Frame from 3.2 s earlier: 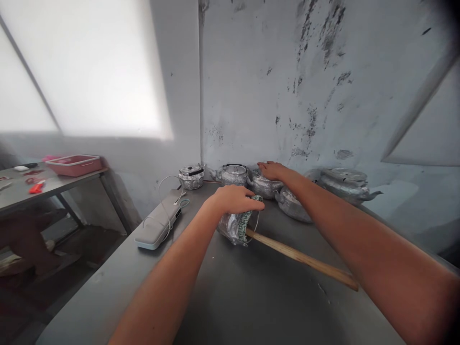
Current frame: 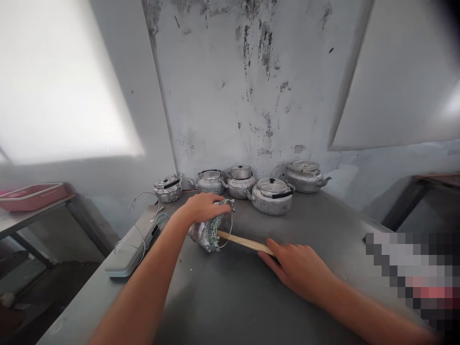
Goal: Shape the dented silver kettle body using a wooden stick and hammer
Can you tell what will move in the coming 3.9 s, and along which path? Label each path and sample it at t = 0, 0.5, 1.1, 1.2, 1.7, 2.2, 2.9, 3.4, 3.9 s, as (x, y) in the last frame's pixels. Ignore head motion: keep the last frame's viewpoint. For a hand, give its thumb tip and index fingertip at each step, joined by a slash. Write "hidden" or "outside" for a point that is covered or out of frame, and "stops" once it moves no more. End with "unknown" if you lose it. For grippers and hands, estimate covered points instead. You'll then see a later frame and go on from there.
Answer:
hammer with long wooden handle: (262, 248) (262, 243) (266, 237) (265, 242) (266, 242) (267, 242) (269, 234) stops
right hand: (262, 252)/(272, 257) (262, 245)/(271, 251) (262, 243)/(277, 248) (261, 244)/(276, 249) (260, 244)/(275, 250) (261, 243)/(276, 249) (266, 239)/(281, 244) stops

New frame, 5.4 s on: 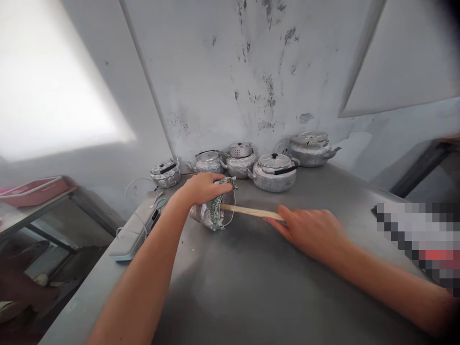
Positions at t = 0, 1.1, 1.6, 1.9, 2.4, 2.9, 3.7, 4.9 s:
hammer with long wooden handle: (272, 215) (272, 210) (272, 210) (273, 210) (275, 210) (275, 208) (311, 185) (378, 183)
left hand: (230, 185)/(228, 181) (231, 185)/(229, 182) (231, 185)/(229, 181) (231, 185)/(228, 181) (232, 185)/(228, 183) (230, 184)/(227, 182) (191, 198)/(196, 188) (208, 190)/(217, 177)
right hand: (269, 218)/(287, 221) (269, 215)/(286, 219) (269, 216)/(288, 220) (270, 215)/(288, 219) (271, 215)/(290, 219) (274, 212)/(293, 217) (294, 185)/(302, 200) (297, 189)/(306, 214)

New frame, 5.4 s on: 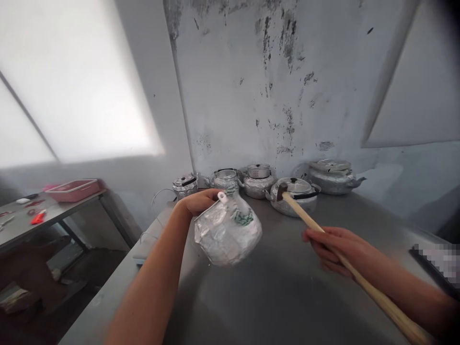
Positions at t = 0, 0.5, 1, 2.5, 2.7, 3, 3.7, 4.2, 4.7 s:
dented silver kettle with green-patterned handle: (227, 230) (216, 245) (219, 242) hidden hidden (226, 226) (221, 219) stops
hammer with long wooden handle: (332, 248) (319, 265) (319, 264) (321, 267) (321, 266) (321, 268) (322, 270) stops
left hand: (229, 213)/(239, 203) (223, 221)/(238, 220) (240, 215)/(227, 217) unknown
right hand: (303, 232)/(313, 249) (294, 251)/(297, 261) (293, 252)/(299, 262) (293, 253)/(299, 262) (293, 253)/(301, 264) (292, 251)/(301, 266) (291, 252)/(302, 268) (292, 256)/(300, 268) (293, 259)/(301, 271)

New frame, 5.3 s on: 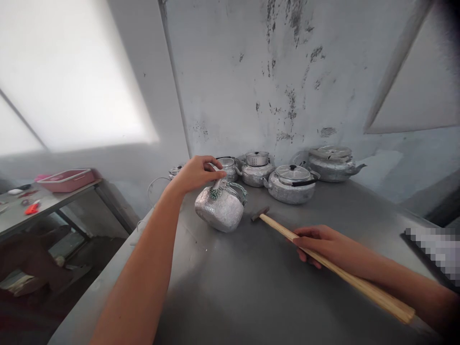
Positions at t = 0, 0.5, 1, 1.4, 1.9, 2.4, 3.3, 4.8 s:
dented silver kettle with green-patterned handle: (221, 205) (223, 208) (226, 211) (221, 212) (218, 204) (215, 205) (219, 202) (219, 194)
left hand: (229, 174)/(222, 172) (227, 177)/(220, 180) (221, 178)/(219, 177) (219, 179)/(221, 176) (220, 178)/(224, 176) (222, 174)/(222, 176) (215, 171)/(208, 177) (213, 166)/(206, 173)

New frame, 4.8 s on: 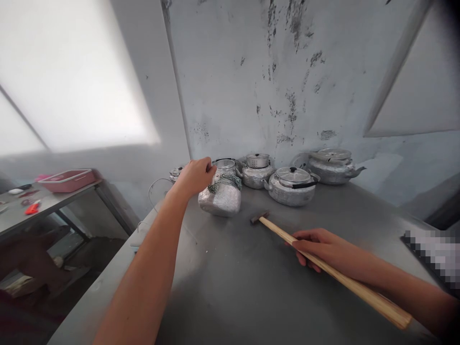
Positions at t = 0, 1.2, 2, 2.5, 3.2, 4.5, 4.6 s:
dented silver kettle with green-patterned handle: (220, 196) (221, 195) (218, 198) (217, 200) (219, 197) (223, 202) (224, 204)
hammer with long wooden handle: (316, 260) (315, 260) (316, 260) (316, 261) (316, 261) (316, 215) (320, 221)
left hand: (214, 168)/(207, 174) (223, 171)/(213, 179) (227, 171)/(213, 178) (227, 171)/(211, 177) (227, 172)/(214, 178) (229, 190)/(227, 176) (235, 196)/(230, 183)
right hand: (287, 244)/(298, 258) (288, 244)/(298, 259) (288, 245)/(297, 259) (287, 246)/(298, 259) (289, 246)/(298, 259) (305, 213)/(295, 210) (305, 216)/(296, 216)

